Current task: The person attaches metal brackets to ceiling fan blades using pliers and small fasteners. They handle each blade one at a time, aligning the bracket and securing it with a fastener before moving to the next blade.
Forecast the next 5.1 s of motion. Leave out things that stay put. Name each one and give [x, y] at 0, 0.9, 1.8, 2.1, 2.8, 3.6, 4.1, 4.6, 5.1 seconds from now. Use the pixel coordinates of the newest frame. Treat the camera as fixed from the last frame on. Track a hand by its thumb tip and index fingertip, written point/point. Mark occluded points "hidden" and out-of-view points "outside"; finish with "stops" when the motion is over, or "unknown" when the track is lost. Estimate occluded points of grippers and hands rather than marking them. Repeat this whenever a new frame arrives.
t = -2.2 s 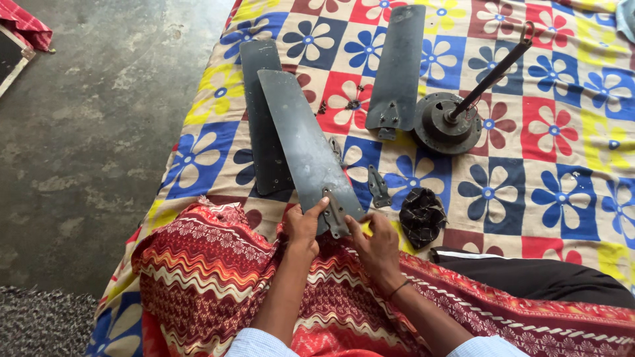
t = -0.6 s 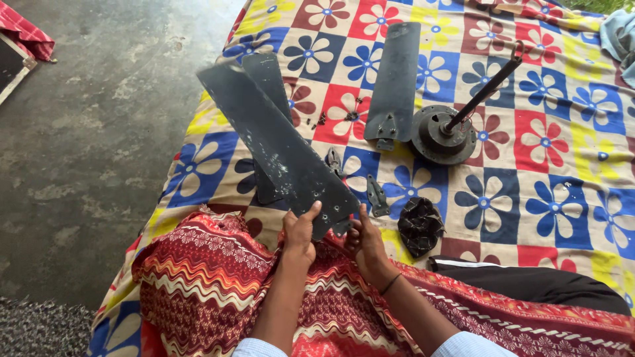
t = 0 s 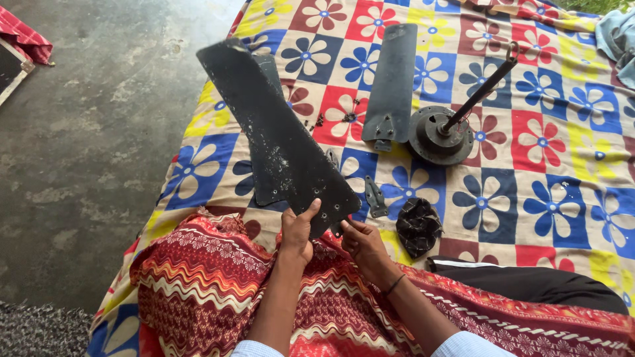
dark grey fan blade: [276, 137] [287, 161] [283, 159] [284, 162] [280, 162] [280, 157] stops
metal blade bracket: [336, 227] [335, 235] [333, 211] [322, 215] [320, 220] [325, 231] stops
left hand: [319, 201]/[317, 191] [318, 204]/[312, 195] [316, 200]/[314, 202] [317, 208]/[314, 202] [310, 215]/[308, 209] [310, 216]/[311, 214] stops
right hand: [346, 222]/[347, 230] [343, 229]/[345, 236] [345, 229]/[346, 220] [328, 241]/[328, 222] [370, 229]/[366, 220] [317, 210]/[315, 203] [321, 214]/[315, 208] stops

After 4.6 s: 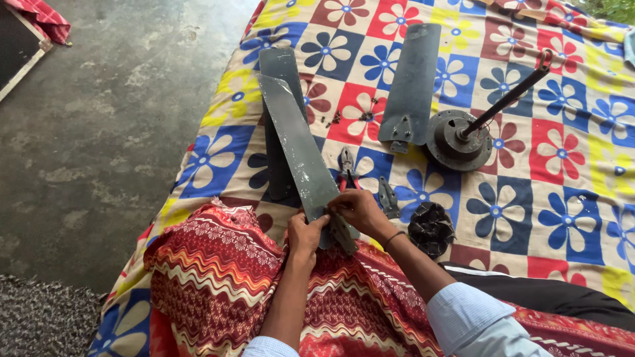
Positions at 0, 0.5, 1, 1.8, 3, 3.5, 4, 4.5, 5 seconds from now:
dark grey fan blade: [299, 152] [297, 152] [298, 154] [298, 153] [314, 159] [295, 164] [295, 165] [291, 168] [287, 168]
metal blade bracket: [340, 232] [342, 231] [344, 229] [344, 231] [345, 220] [335, 224] stops
left hand: [328, 216]/[326, 215] [329, 215]/[327, 212] [328, 215]/[326, 211] [329, 215]/[327, 212] [327, 200]/[318, 194] [326, 207]/[321, 201] [324, 207]/[320, 201] [322, 207]/[317, 198] [320, 209]/[315, 202]
right hand: [337, 209]/[332, 204] [333, 211]/[333, 206] [341, 200]/[335, 197] [336, 210]/[331, 203] [351, 209]/[344, 208] [363, 206]/[357, 211] [369, 212]/[366, 207] [353, 236]/[343, 234] [358, 231]/[350, 228]

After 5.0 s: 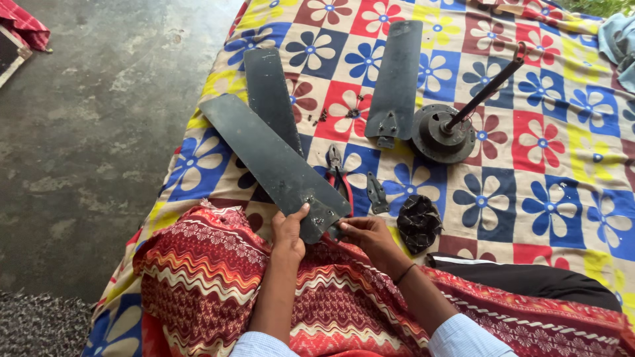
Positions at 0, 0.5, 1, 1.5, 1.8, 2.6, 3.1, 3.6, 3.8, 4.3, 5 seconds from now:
dark grey fan blade: [274, 166] [287, 161] [283, 151] [286, 149] [290, 153] [298, 154] [297, 152] [298, 152] [298, 152] [301, 153] [303, 148]
metal blade bracket: [322, 218] [327, 227] [327, 235] [329, 234] [331, 236] [334, 233] stops
left hand: [308, 205]/[303, 198] [314, 209]/[310, 201] [317, 210]/[313, 200] [318, 209]/[313, 200] [319, 211]/[314, 199] [319, 212]/[313, 197] [321, 211]/[314, 195] [321, 211]/[314, 195] [322, 211]/[314, 195] [323, 211]/[317, 200] [323, 212]/[319, 199]
right hand: [346, 225]/[339, 222] [346, 204]/[346, 197] [324, 208]/[320, 200] [325, 207]/[322, 202] [327, 213]/[320, 205] [332, 212]/[326, 201] [337, 209]/[335, 209] [340, 208]/[335, 203] [341, 209]/[336, 205] [331, 211]/[326, 205] [331, 210]/[334, 206]

